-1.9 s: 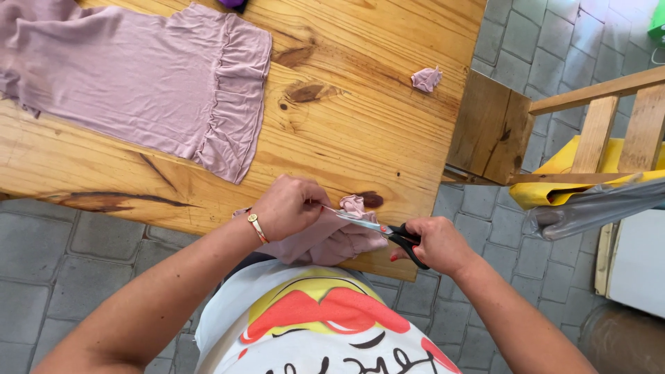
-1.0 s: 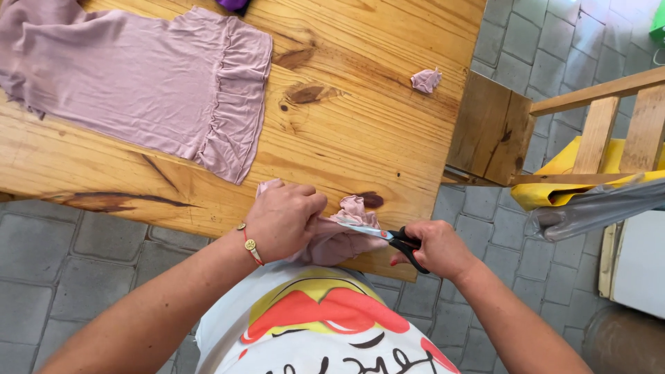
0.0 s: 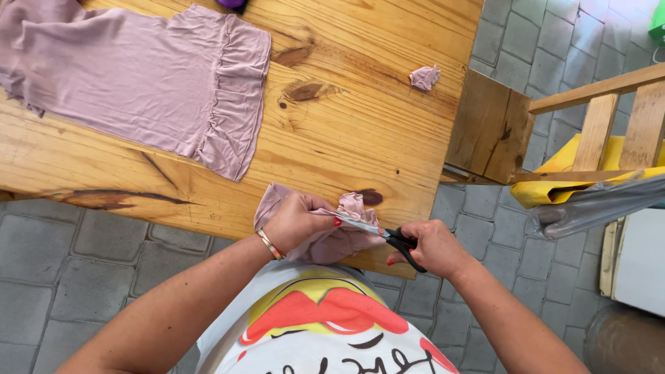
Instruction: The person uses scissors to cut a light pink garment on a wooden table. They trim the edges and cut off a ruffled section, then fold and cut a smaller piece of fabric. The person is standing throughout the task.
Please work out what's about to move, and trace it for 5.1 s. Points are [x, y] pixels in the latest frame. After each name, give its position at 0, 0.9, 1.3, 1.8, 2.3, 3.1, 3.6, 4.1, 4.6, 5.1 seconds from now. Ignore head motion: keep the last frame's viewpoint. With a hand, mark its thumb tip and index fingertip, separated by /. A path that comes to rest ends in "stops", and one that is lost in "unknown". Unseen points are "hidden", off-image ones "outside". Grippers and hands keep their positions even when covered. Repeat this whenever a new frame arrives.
left hand: [342, 224]/[345, 218] [342, 229]/[342, 223] [346, 230]/[346, 221] [318, 220]/[318, 220] [321, 217]/[322, 213] [335, 225]/[337, 222] [329, 221]/[331, 215] [333, 225]/[329, 218] [326, 222]/[327, 217] [304, 206]/[308, 201]

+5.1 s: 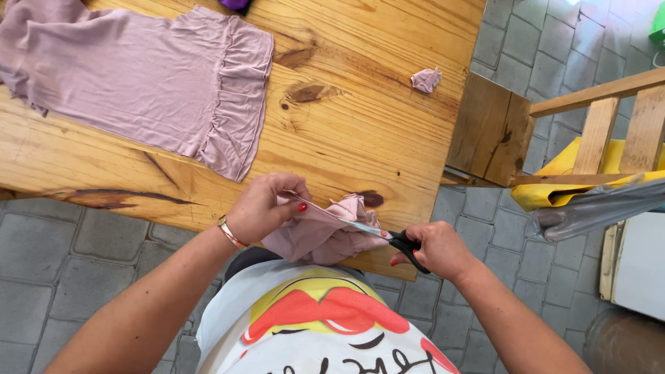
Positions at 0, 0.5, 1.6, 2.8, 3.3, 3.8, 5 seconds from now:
black-handled scissors: [387, 235] [383, 234] [379, 231] [378, 232] [378, 233] [377, 234] [371, 233]
left hand: [305, 206]/[309, 201] [335, 224]/[331, 220] [333, 222]/[333, 214] [313, 215]/[314, 211] [321, 216]/[320, 212] [327, 226]/[326, 217] [331, 230]/[328, 221]
right hand: [388, 259]/[412, 251] [386, 259]/[409, 252] [383, 260]/[406, 247] [380, 261]/[404, 249] [381, 261]/[405, 251] [381, 263]/[404, 252] [374, 266]/[395, 249]

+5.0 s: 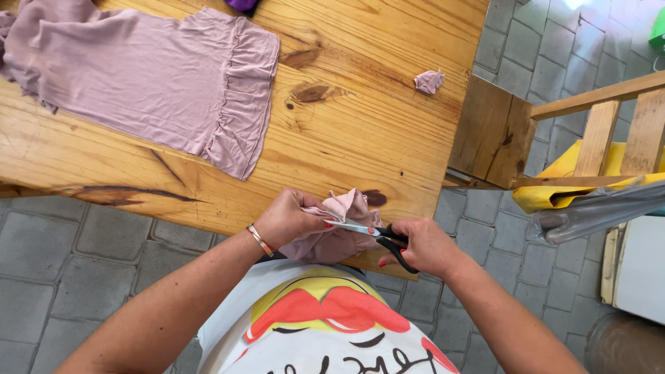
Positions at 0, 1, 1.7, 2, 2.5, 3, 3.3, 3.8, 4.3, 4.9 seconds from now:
left hand: [335, 228]/[332, 219] [337, 225]/[337, 216] [340, 228]/[338, 219] [333, 224]/[334, 213] [319, 208]/[318, 206] [314, 219]/[315, 214] [321, 223]/[321, 217] [330, 225]/[335, 214] [338, 220]/[340, 213] [338, 224]/[338, 214]

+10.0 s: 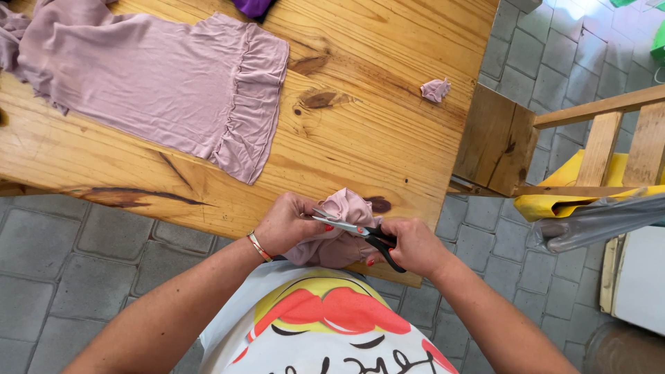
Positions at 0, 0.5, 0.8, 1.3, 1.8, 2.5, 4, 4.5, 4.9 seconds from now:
black-handled scissors: [363, 231] [406, 205] [416, 208] [409, 202] [407, 195] [400, 210] [392, 242] [382, 259] [381, 256]
smaller pink fabric piece (sleeve): [336, 235] [323, 223] [295, 219] [305, 220] [295, 208] [287, 211] [280, 215] stops
left hand: [334, 231]/[337, 225] [274, 183]/[277, 181] [205, 171]/[207, 170] [328, 177]/[330, 168] [354, 211]/[356, 204] [349, 220]/[349, 214] [344, 223]/[344, 215] [346, 215]/[341, 207] [350, 222]/[347, 209]
right hand: [364, 264]/[386, 248] [386, 229]/[400, 226] [396, 230]/[406, 226] [389, 225]/[397, 217] [375, 220]/[387, 203] [370, 231]/[380, 220] [401, 287]/[381, 275] [406, 295]/[391, 301] [406, 294]/[393, 300]

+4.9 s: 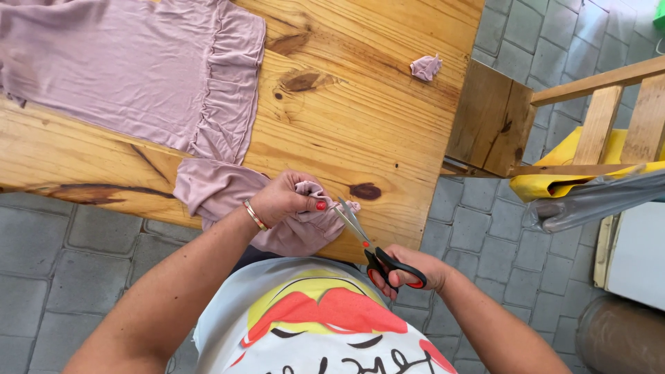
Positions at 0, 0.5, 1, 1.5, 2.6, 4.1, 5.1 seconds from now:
left hand: [334, 210]/[330, 197] [335, 220]/[332, 206] [333, 217]/[330, 203] [334, 220]/[331, 208] [334, 224]/[331, 211] [336, 232]/[334, 219] [336, 231]/[335, 222]
right hand: [392, 284]/[381, 289] [387, 283]/[378, 288] [383, 283]/[395, 286] [390, 288]/[388, 290] [380, 291]/[387, 289] [378, 284]/[374, 283] [378, 282]/[377, 279]

